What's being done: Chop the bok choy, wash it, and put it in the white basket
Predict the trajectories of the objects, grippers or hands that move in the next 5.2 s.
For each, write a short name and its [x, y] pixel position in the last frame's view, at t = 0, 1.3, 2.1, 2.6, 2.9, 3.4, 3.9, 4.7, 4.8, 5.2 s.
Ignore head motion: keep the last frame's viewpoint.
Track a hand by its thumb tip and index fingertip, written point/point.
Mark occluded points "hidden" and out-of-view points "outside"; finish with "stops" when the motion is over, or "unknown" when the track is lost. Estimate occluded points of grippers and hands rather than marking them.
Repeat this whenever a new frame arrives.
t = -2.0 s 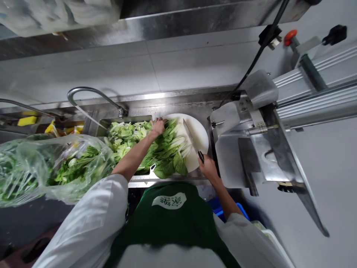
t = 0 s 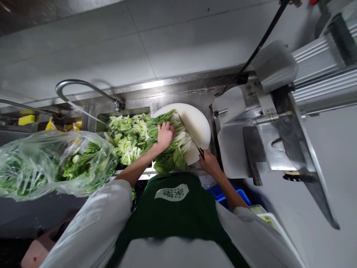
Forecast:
cleaver with black handle: [190, 135] [194, 133] [186, 133] [187, 132] [186, 132] [186, 136] [184, 133] [180, 128] [182, 129] [196, 122]
bunch of bok choy: [169, 143] [166, 141] [166, 144] [166, 144] [165, 147] [165, 144] [164, 143] [162, 144] [163, 144] [161, 147]
left hand: [179, 135]/[177, 129] [167, 116]/[166, 114] [178, 135]/[168, 120] [180, 139]/[173, 127] [182, 155]/[178, 136] [177, 145]/[172, 129] [177, 145]/[173, 130] [176, 148]/[173, 132] [176, 149]/[172, 132] [172, 151]/[172, 139]
right hand: [200, 155]/[201, 154] [202, 155]/[203, 155] [194, 152]/[195, 150] [195, 152]/[196, 150] [193, 150]/[194, 149] [194, 158]/[195, 158] [192, 152]/[193, 152] [187, 141]/[188, 144] [190, 141]/[192, 143] [203, 141]/[206, 138]

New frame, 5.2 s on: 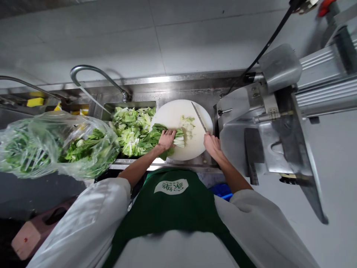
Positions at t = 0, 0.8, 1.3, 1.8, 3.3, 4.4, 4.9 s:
cleaver with black handle: [200, 118] [204, 124] [202, 123] [203, 123] [190, 127] [166, 128] [173, 135]
bunch of bok choy: [163, 139] [141, 150] [157, 140] [158, 140] [158, 137] [170, 134] [169, 134]
left hand: [174, 145]/[175, 133] [146, 149]/[133, 140] [164, 150]/[173, 139] [165, 150]/[170, 138] [170, 140]/[167, 126] [168, 144]/[160, 130] [173, 148]/[159, 131]
right hand: [205, 136]/[208, 135] [205, 136]/[210, 138] [203, 135]/[207, 136] [204, 135]/[207, 137] [200, 141]/[203, 141] [178, 142]/[178, 141] [184, 148]/[187, 147]

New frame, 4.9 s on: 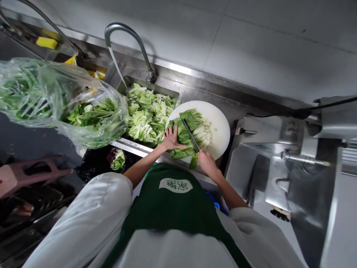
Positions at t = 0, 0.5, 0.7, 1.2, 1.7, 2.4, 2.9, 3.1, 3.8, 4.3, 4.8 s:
cleaver with black handle: [191, 136] [192, 134] [195, 140] [193, 139] [200, 141] [228, 150] [224, 150] [224, 150] [221, 153] [217, 140] [200, 134]
bunch of bok choy: [189, 134] [189, 136] [188, 136] [188, 132] [197, 128] [181, 123] [200, 144] [202, 145] [172, 121] hidden hidden
bok choy stem ends: [210, 128] [210, 128] [210, 128] [210, 128] [210, 128] [210, 128] [210, 128] [210, 128] [210, 128] [218, 133] [146, 140]
left hand: [187, 148]/[177, 125] [185, 146]/[178, 129] [186, 147]/[176, 129] [182, 146]/[178, 132] [158, 113]/[156, 111] [181, 130]/[177, 116] unknown
right hand: [199, 152]/[200, 152] [200, 149]/[201, 150] [206, 157]/[207, 157] [200, 157]/[201, 157] [210, 164]/[211, 166] [225, 169]/[224, 171] [222, 167]/[222, 170] [221, 167]/[222, 170] [218, 164]/[218, 170] [211, 152]/[212, 157] unknown

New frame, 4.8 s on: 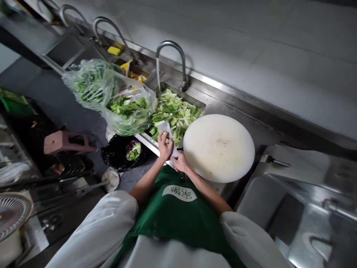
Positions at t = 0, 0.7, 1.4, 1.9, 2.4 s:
cleaver with black handle: [219, 148] [196, 135] [210, 138] stops
clear plastic bag of bok choy: [129, 109] [128, 105] [108, 100] stops
left hand: [170, 139]/[168, 134] [120, 124]/[121, 118] [74, 103]/[81, 105] unknown

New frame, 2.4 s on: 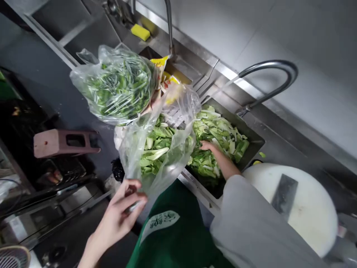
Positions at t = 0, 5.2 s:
clear plastic bag of bok choy: [158, 145] [168, 125]
left hand: [142, 201]/[146, 203] [156, 138]/[159, 133]
right hand: [199, 148]/[200, 145] [163, 140]/[164, 133]

